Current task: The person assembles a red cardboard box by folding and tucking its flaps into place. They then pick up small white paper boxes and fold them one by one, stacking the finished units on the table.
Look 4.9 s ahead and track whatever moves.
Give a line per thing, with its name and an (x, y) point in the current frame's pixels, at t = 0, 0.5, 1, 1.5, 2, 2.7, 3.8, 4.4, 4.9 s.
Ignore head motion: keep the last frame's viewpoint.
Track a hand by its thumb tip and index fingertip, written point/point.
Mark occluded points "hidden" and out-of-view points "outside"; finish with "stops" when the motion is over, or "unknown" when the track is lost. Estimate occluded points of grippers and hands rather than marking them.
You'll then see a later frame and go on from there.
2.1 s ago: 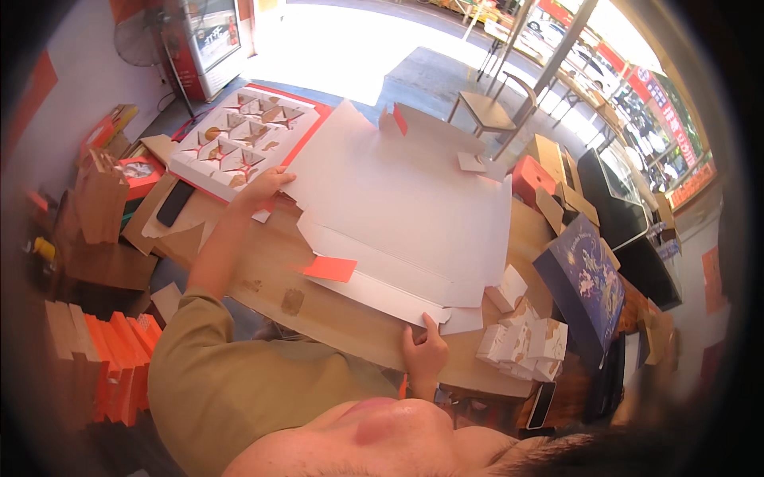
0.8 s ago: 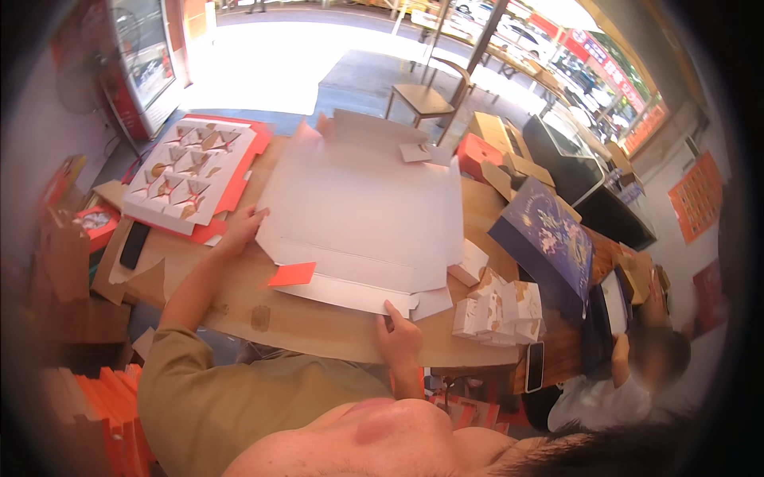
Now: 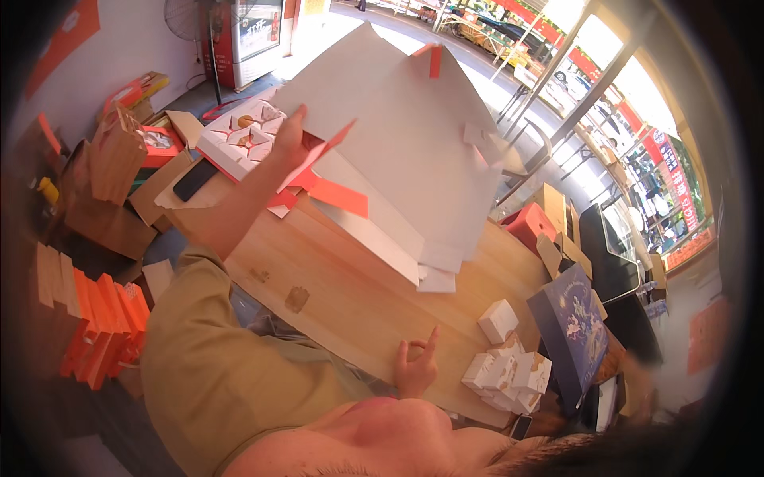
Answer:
large red and white cardboard box blank: (388, 153) (228, 34) (259, 29) (299, 143) (327, 123) (300, 151) (298, 154) (295, 155) (291, 88)
left hand: (302, 103)/(316, 100) outside (230, 58)/(242, 35) (311, 195)/(322, 170) (282, 123)/(298, 112) (272, 204)/(289, 174) (266, 201)/(270, 175) (262, 201)/(273, 177) (225, 101)/(240, 84)
right hand: (405, 344)/(439, 328) (403, 345)/(435, 326) (404, 343)/(431, 325) (402, 344)/(426, 326) (398, 341)/(422, 324) (395, 340)/(419, 323) (363, 249)/(365, 238) stops

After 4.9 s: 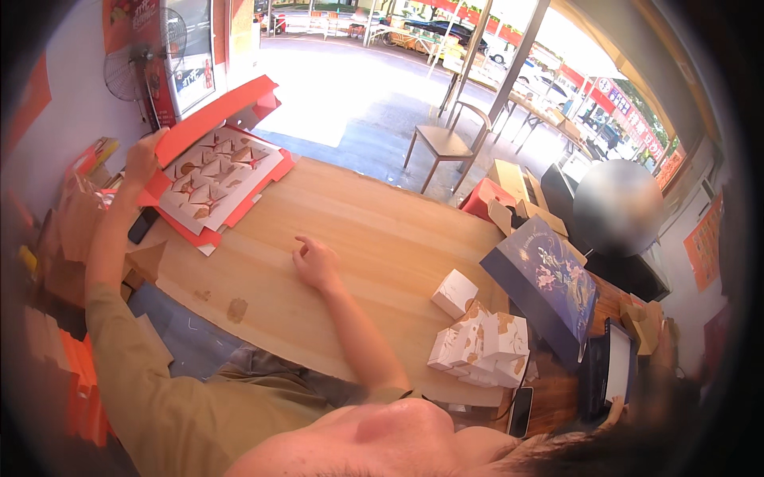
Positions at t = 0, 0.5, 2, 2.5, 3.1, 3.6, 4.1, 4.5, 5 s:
large red and white cardboard box blank: (209, 123) (221, 179) (225, 192) stops
small white and gold paper box: (455, 293) (455, 293) (455, 293) (455, 293) (455, 293) (424, 276) (399, 233) (395, 222) (405, 228)
left hand: (155, 145)/(164, 128) (193, 224)/(199, 203) (379, 217)/(383, 211) (386, 228)/(388, 219) (386, 230)/(389, 223) (387, 234)/(390, 229) (389, 227)/(389, 213) (386, 222)/(389, 211) (392, 227)/(393, 216)
right hand: (295, 252)/(297, 240) (297, 253)/(298, 240) (389, 226)/(391, 216) (489, 327)/(557, 313) (429, 273)/(463, 260) (409, 284)/(437, 256) (384, 247)/(406, 221) (385, 237)/(419, 215) (414, 235)/(427, 229)

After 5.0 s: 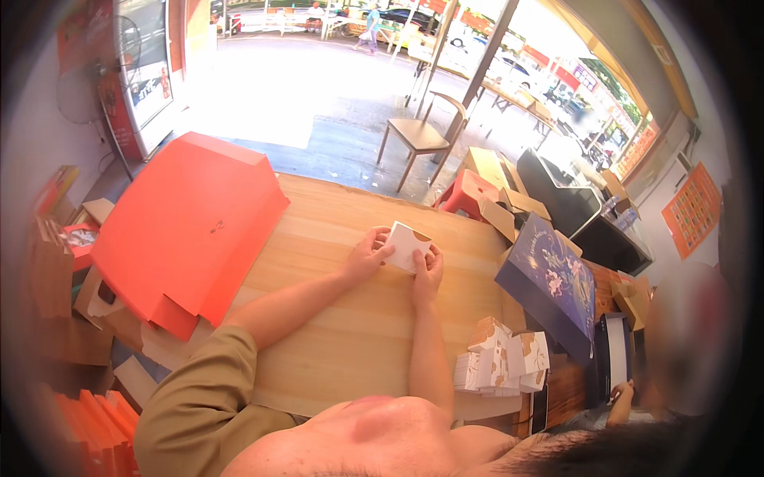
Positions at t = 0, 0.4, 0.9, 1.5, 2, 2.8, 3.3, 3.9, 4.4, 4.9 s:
left hand: (393, 246)/(390, 232) (396, 248)/(395, 230) (388, 246)/(393, 229) (389, 250)/(381, 190) (386, 245)/(387, 226) (390, 244)/(391, 232) (388, 246)/(392, 236) (389, 242)/(392, 239) (390, 244)/(391, 241) (394, 247)/(389, 245)

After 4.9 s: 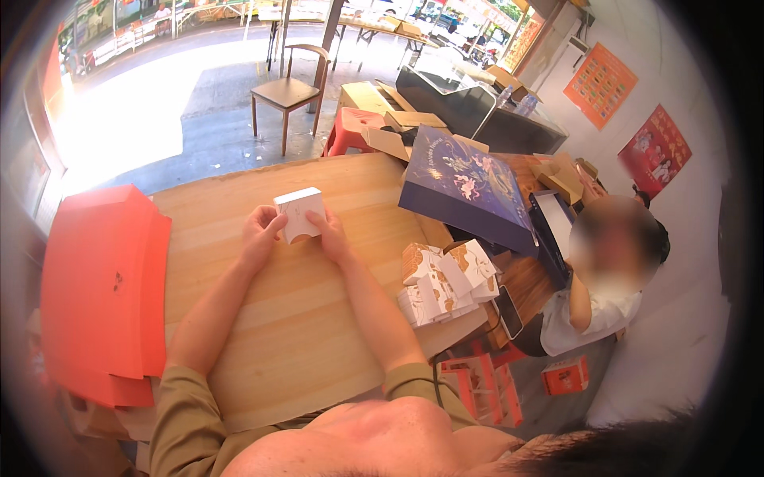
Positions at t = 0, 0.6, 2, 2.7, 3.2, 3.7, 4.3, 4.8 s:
small white and gold paper box: (300, 215) (308, 207) (303, 198) (296, 200) (305, 206) (307, 207) (315, 201) (314, 203)
left hand: (285, 216)/(280, 216) (270, 210)/(270, 205) (286, 215)/(281, 197) (289, 213)/(279, 196) (280, 215)/(282, 195) (291, 219)/(286, 197) (288, 211)/(286, 204) (289, 215)/(279, 194)
right hand: (309, 211)/(304, 204) (315, 209)/(318, 194) (295, 221)/(300, 201) (310, 209)/(319, 187) (310, 213)/(311, 196) (313, 211)/(316, 193) stops

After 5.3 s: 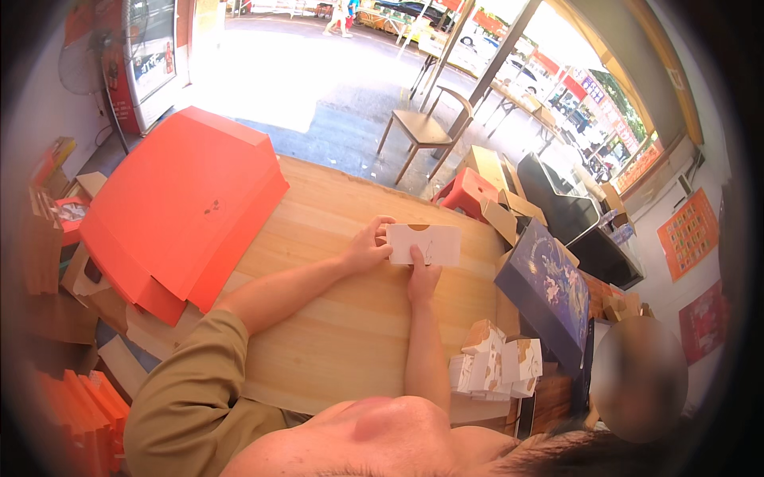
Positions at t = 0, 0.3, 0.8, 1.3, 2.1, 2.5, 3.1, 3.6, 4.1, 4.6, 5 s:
small white and gold paper box: (419, 244) (425, 242) (412, 247) (410, 247) (384, 274) (388, 274) (385, 293) stops
small white and gold paper box: (524, 359) (524, 359) (524, 359) (524, 359) (524, 359) (524, 359) (524, 359) (525, 360) (387, 223) (398, 238) (397, 239)
left hand: (391, 247)/(396, 225) (390, 244)/(388, 226) (388, 235)/(389, 234) (383, 246)/(393, 234) (393, 243)/(402, 229) (388, 298)/(394, 251) (373, 320)/(387, 287) (512, 383)/(542, 342) (390, 253)/(378, 198) (396, 260)/(398, 213) (389, 237)/(386, 219)
right hand: (417, 247)/(426, 235) (426, 244)/(432, 235) (417, 247)/(425, 235) (421, 242)/(439, 236) (392, 258)/(401, 246) (415, 245)/(421, 234) (406, 238)/(402, 228) (396, 239)/(390, 232) (406, 236)/(400, 225) (403, 246)/(424, 226) (401, 248)/(420, 228)

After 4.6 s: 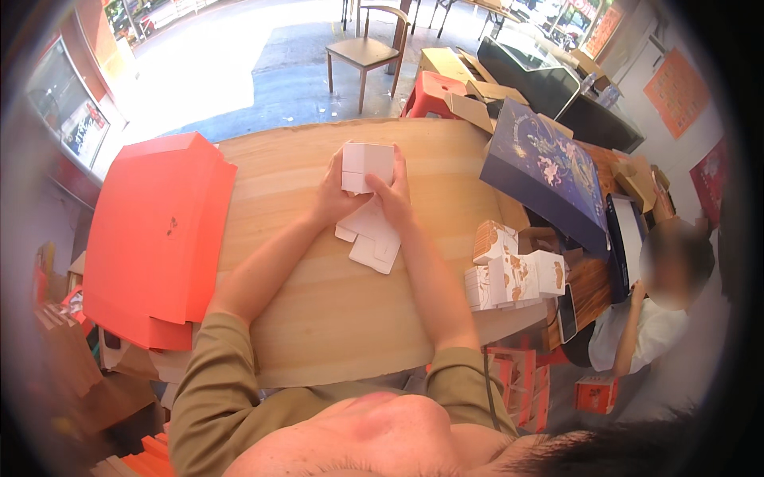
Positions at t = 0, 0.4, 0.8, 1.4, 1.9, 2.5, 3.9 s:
small white and gold paper box: (366, 168) (367, 168) (366, 175) (355, 181) (365, 166) (366, 147) (374, 164)
left hand: (371, 191)/(352, 143) (355, 171)/(346, 154) (349, 164)/(353, 159) (345, 162)/(332, 169) (323, 150)/(326, 153) (337, 156)/(334, 142) (344, 159)/(347, 153)
right hand: (369, 174)/(388, 145) (370, 177)/(385, 149) (362, 183)/(376, 155) (354, 193)/(363, 166) (366, 174)/(377, 154) (382, 165)/(385, 149) (368, 175)/(372, 163)

